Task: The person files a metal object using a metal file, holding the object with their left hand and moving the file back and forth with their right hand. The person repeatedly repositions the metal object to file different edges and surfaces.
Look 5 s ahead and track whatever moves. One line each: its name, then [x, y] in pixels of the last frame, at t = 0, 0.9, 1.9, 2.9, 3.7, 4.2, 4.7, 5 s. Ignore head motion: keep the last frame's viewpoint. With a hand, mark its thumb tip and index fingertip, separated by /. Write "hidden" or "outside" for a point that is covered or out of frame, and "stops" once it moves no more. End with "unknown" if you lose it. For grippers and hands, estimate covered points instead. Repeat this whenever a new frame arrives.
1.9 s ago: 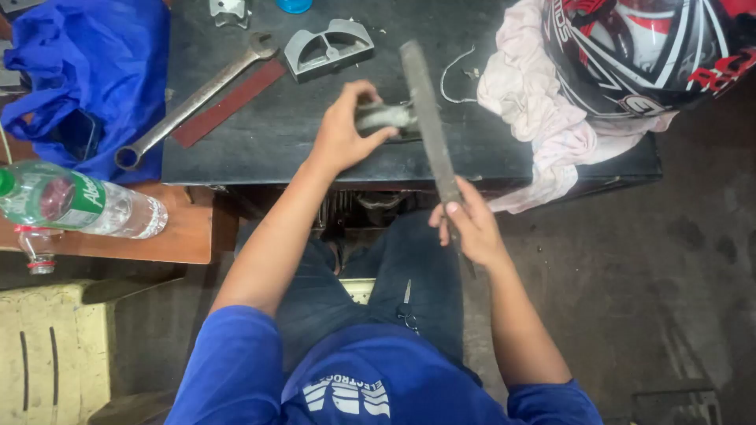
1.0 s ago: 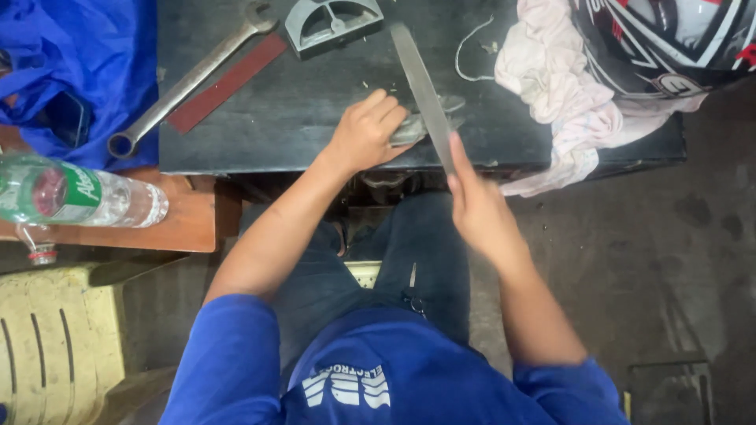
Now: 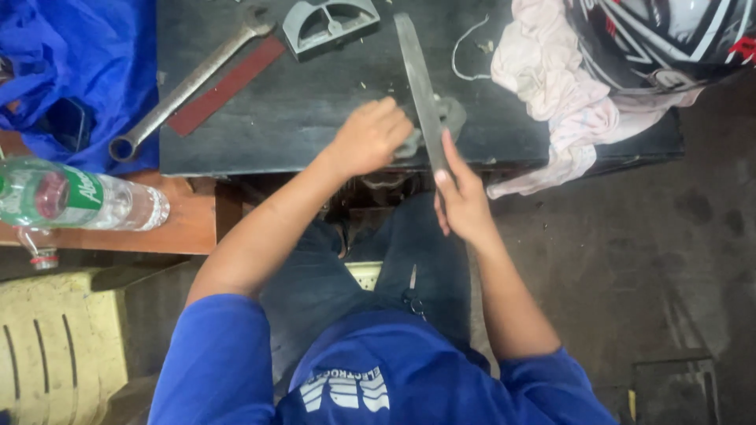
long flat metal file: [429, 122] [445, 132] [424, 94] [425, 172] [446, 153] [454, 170] [473, 167] [460, 153]
left hand: [407, 134]/[404, 133] [422, 146]/[412, 147] [401, 130]/[401, 124] [400, 121]/[397, 121] [408, 122]/[407, 121] [417, 125]/[412, 127] [423, 134]/[414, 137] [416, 125]/[409, 127]
right hand: [442, 173]/[441, 134] [453, 175]/[454, 137] [433, 167]/[438, 127] [434, 210]/[437, 176] [455, 201]/[458, 166] [460, 208]/[464, 172] [475, 204]/[481, 169] [464, 199]/[470, 165]

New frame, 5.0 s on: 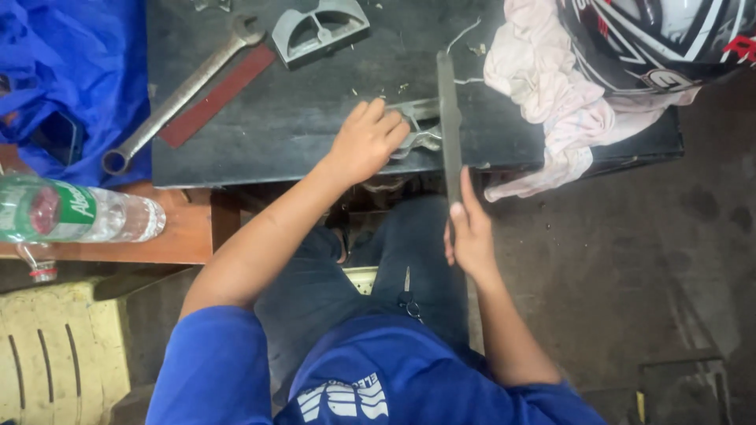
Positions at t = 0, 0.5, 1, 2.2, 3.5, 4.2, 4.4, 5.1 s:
long flat metal file: [451, 159] [447, 143] [453, 131] [423, 100] [417, 141] [398, 95] [418, 151] [403, 102]
gray semicircular metal casting: [416, 128] [418, 125] [418, 126] [420, 118] [416, 114] [415, 112] [415, 113] [419, 120]
left hand: [406, 133]/[399, 134] [403, 133]/[400, 133] [402, 136]/[401, 139] [387, 135]/[395, 124] [383, 133]/[387, 121] [377, 123]/[382, 126] [384, 129]/[389, 123] [394, 126]/[396, 123]
right hand: [457, 206]/[462, 171] [454, 190]/[457, 157] [463, 176]/[466, 143] [431, 166]/[438, 126] [438, 190]/[428, 156] [413, 146]/[416, 111] [431, 194]/[425, 162] [430, 152]/[419, 118]

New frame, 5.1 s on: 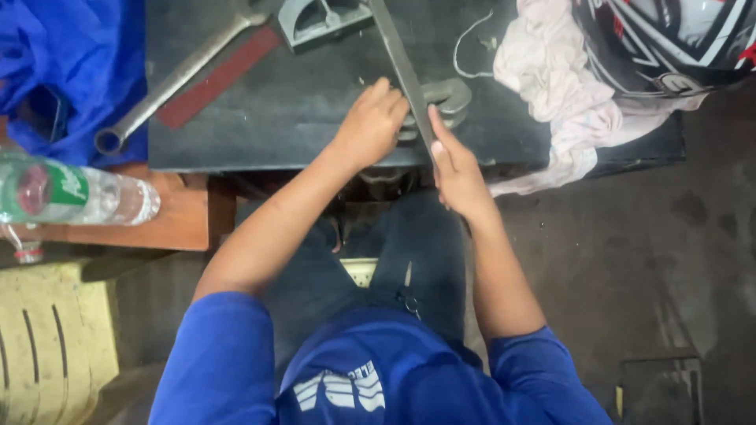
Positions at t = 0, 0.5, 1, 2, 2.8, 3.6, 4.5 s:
long flat metal file: [412, 91] [415, 136] [405, 119] [404, 131] [410, 127] [419, 104] [448, 122]
gray semicircular metal casting: [426, 110] [417, 114] [416, 113] [413, 109] [411, 111] [414, 109] [426, 103]
left hand: [401, 116]/[403, 112] [388, 141]/[380, 111] [402, 141]/[381, 82] [398, 133]/[377, 85] [395, 135]/[379, 86] [394, 137]/[382, 88] [426, 137]/[406, 117]
right hand: [438, 144]/[428, 109] [427, 178]/[429, 147] [415, 179]/[417, 148] [418, 182]/[418, 151] [422, 173]/[421, 141] [427, 164]/[428, 130] [455, 170]/[461, 136]

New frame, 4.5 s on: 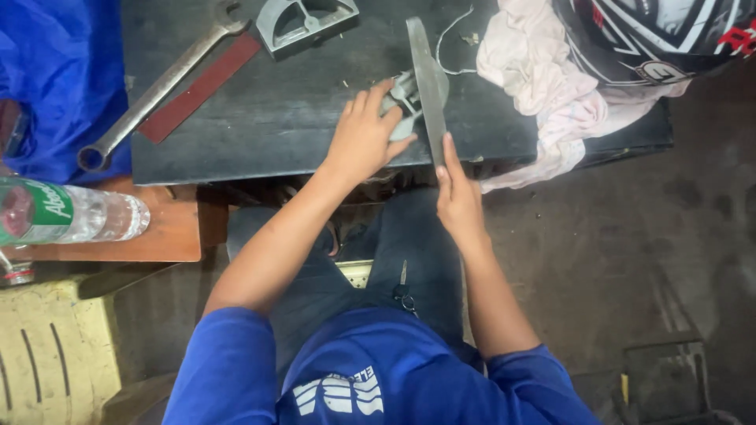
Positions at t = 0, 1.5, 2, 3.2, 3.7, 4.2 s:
long flat metal file: [433, 123] [450, 132] [447, 162] [437, 133] [444, 112] [429, 167]
gray semicircular metal casting: [411, 104] [412, 122] [406, 120] [404, 135] stops
left hand: [413, 138]/[392, 119] [411, 157]/[391, 136] [398, 160]/[384, 137] [386, 165]/[367, 145] stops
right hand: [443, 170]/[447, 136] [457, 175]/[458, 142] [453, 197]/[453, 168] [442, 188]/[445, 158] [452, 173]/[457, 142] [444, 215]/[442, 179]

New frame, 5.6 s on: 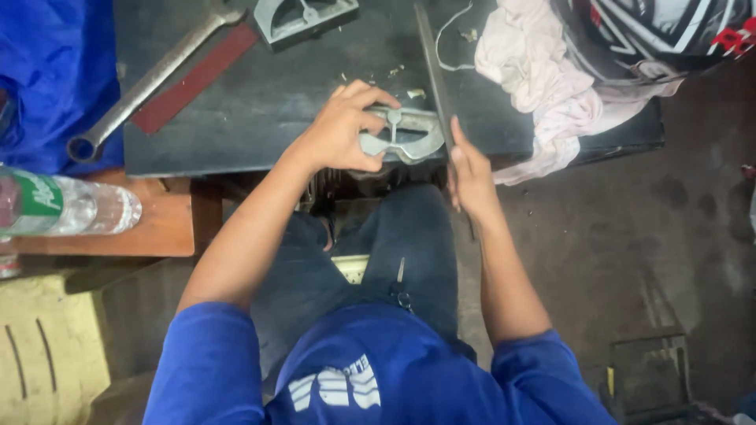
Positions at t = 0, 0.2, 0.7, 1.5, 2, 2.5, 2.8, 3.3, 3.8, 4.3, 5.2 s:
long flat metal file: [444, 110] [453, 152] [448, 127] [434, 148] [426, 108] [423, 150] [423, 115] [406, 120] [405, 145] [389, 114] [473, 165]
gray semicircular metal casting: [400, 133] [400, 132] [402, 134] [402, 134] [403, 134] [405, 131] [401, 117] [401, 113] [402, 110] [400, 114] [397, 120]
left hand: [383, 162]/[366, 142] [382, 161]/[366, 141] [384, 162]/[366, 143] [383, 162]/[366, 144] [385, 162]/[364, 143] [387, 162]/[369, 143] [390, 148]/[371, 131] [389, 150]/[374, 129] [388, 152]/[374, 130] [379, 161]/[368, 134] [387, 140]/[376, 135]
right hand: [457, 152]/[450, 121] [465, 185]/[459, 155] [461, 164]/[456, 133] [450, 186]/[445, 149] [435, 166]/[436, 130] [431, 202]/[432, 163] [429, 172]/[434, 136] [418, 178]/[419, 141] [412, 191]/[412, 157] [401, 168]/[399, 135] [454, 225]/[479, 191]

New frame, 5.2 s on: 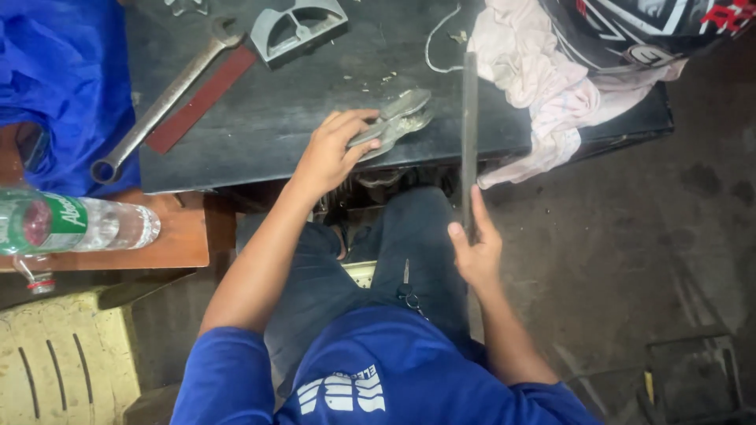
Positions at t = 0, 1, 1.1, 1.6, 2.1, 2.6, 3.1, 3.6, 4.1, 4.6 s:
long flat metal file: [469, 162] [389, 150] [401, 184] [416, 186] [393, 199] [386, 181] [362, 139] [382, 148] [382, 185] [366, 125]
gray semicircular metal casting: [389, 123] [396, 136] [397, 135] [381, 130] [375, 133] [376, 136] [377, 137] [374, 133] [375, 135] [370, 128]
left hand: [380, 142]/[369, 138] [386, 179]/[363, 154] [386, 179]/[365, 153] [388, 170]/[358, 155] [362, 125]/[361, 112] [356, 124]/[359, 121] [364, 131]/[364, 115] [360, 118]/[358, 118] [361, 115]/[362, 115] [346, 115]/[347, 112]
right hand: [454, 223]/[477, 187] [405, 202]/[403, 173] [413, 226]/[411, 196] [429, 225]/[428, 197] [404, 230]/[403, 207] [392, 219]/[397, 196] [374, 198]/[380, 169] [390, 203]/[395, 174] [393, 229]/[393, 201] [378, 185]/[383, 154]

